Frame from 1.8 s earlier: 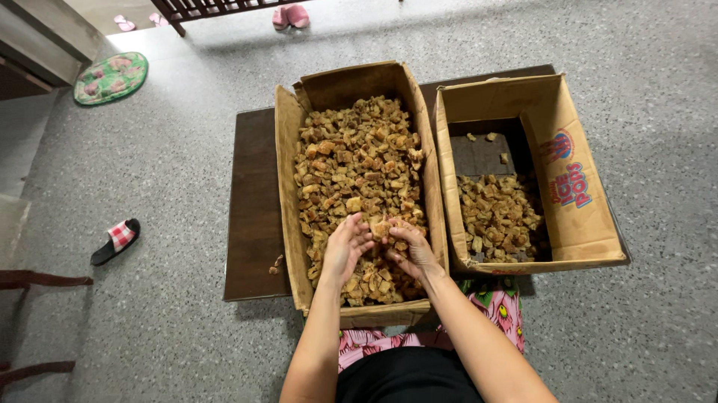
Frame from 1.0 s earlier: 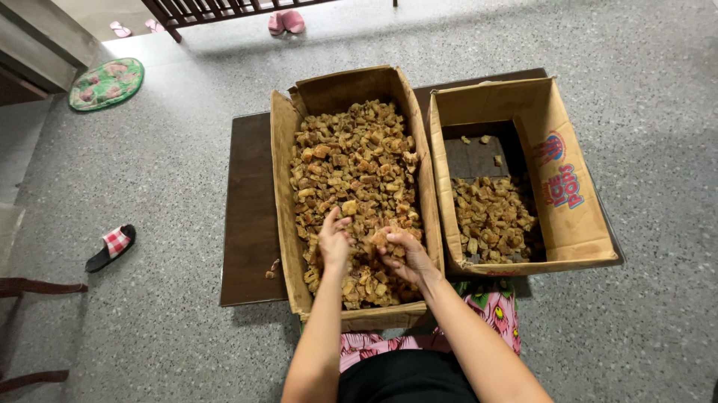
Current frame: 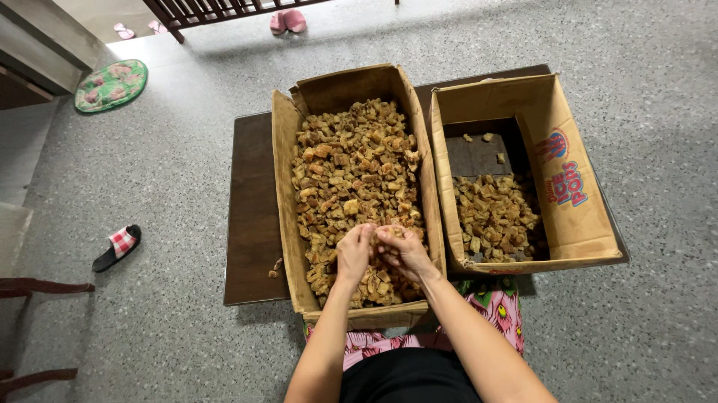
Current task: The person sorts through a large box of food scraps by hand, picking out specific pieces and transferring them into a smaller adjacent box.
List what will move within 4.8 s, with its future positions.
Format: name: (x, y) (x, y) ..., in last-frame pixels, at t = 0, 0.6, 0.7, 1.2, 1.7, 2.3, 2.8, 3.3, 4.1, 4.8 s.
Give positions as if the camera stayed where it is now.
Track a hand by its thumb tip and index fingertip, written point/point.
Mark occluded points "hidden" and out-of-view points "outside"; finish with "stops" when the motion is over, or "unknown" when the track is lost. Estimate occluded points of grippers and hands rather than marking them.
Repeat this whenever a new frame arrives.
handful of golden-brown food scraps: (387, 243) (384, 238) (382, 241) (383, 240) (383, 243) (393, 246) (405, 228) (401, 237) hidden hidden
pale yellow food chunk: (351, 207) (351, 207) (351, 207) (351, 207) (351, 207) (351, 207) (351, 207) (351, 207) (355, 208) (375, 235)
left hand: (368, 228)/(373, 229) (369, 225)/(374, 226) (369, 227)/(369, 229) (366, 231)/(370, 234) (368, 229)/(369, 232) (375, 227)/(375, 225) (365, 241)/(374, 239) (394, 251)/(405, 222) (350, 218)/(353, 197) (367, 230)/(372, 237)
right hand: (383, 232)/(377, 231) (375, 239)/(373, 232) (374, 242)/(371, 234) (375, 241)/(371, 238) (375, 242)/(371, 237) (396, 225)/(387, 233) (415, 212)/(404, 216) (403, 217)/(389, 217) (513, 186)/(525, 167) (381, 234)/(374, 231)

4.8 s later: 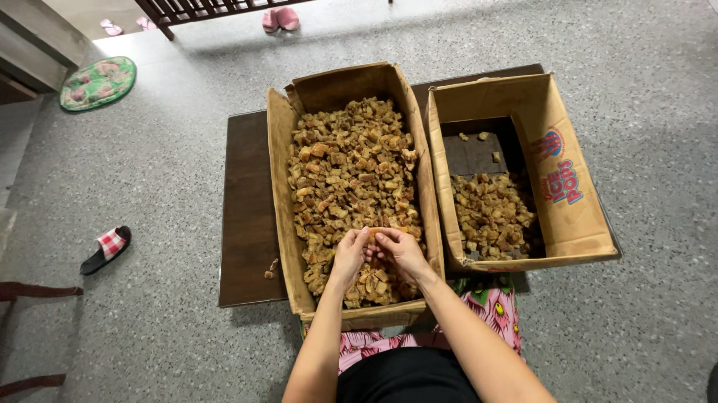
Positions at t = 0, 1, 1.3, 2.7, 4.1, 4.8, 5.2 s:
handful of golden-brown food scraps: hidden hidden hidden (399, 240) (399, 247) (386, 243) (384, 246)
left hand: (365, 229)/(369, 237) (369, 233)/(374, 233) (362, 230)/(373, 230) (362, 215)/(368, 199) (350, 231)/(352, 220) (369, 235)/(374, 228) (361, 231)/(374, 235)
right hand: (379, 234)/(371, 230) (383, 234)/(374, 235) (390, 230)/(377, 231) (406, 215)/(391, 217) (404, 220)/(402, 230) (398, 222)/(390, 225) (392, 224)/(381, 228)

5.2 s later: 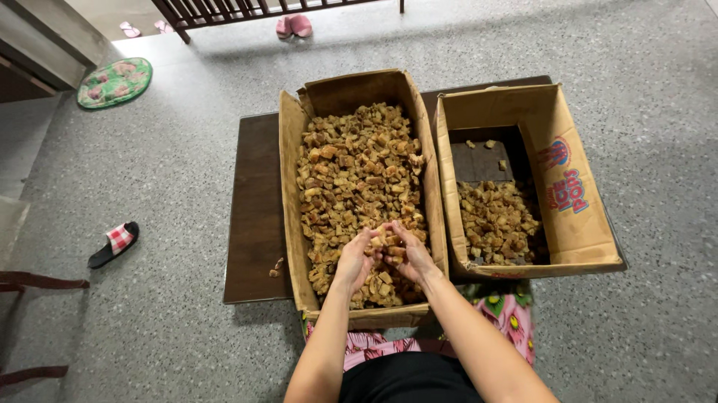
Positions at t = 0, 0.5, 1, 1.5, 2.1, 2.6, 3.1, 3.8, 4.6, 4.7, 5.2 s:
left hand: (366, 229)/(378, 233) (376, 237)/(379, 228) (384, 235)/(393, 235) (380, 242)/(375, 225) (374, 234)/(376, 223) (377, 234)/(377, 231) (356, 230)/(368, 235) (392, 244)/(392, 229) (384, 207)/(374, 190) (401, 215)/(384, 193) (381, 248)/(376, 236)
right hand: (397, 223)/(385, 227) (402, 222)/(391, 227) (406, 221)/(388, 227) (421, 216)/(398, 221) (387, 232)/(376, 233) (389, 232)/(384, 239) (394, 231)/(389, 231) (401, 226)/(385, 235) (524, 156)/(538, 154) (495, 160)/(510, 151) (405, 216)/(407, 208)

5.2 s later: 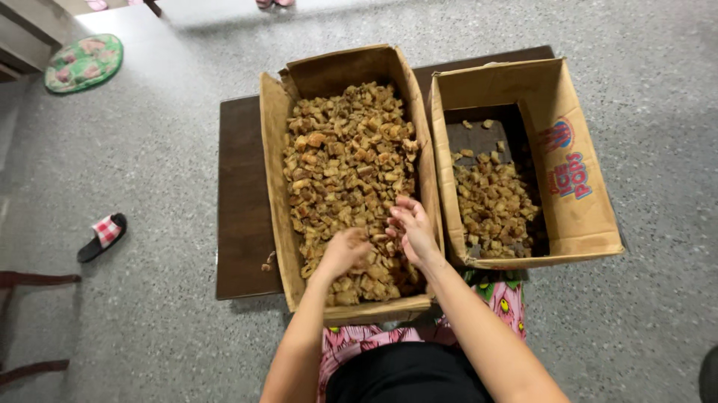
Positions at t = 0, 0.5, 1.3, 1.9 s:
handful of golden-brown food scraps: (361, 251) (367, 225) (335, 233) (378, 235)
left hand: (372, 245)/(367, 231) (365, 223)/(372, 210) (322, 223)/(338, 219) (348, 208)/(365, 209)
right hand: (395, 211)/(398, 202) (390, 212)/(369, 216) stops

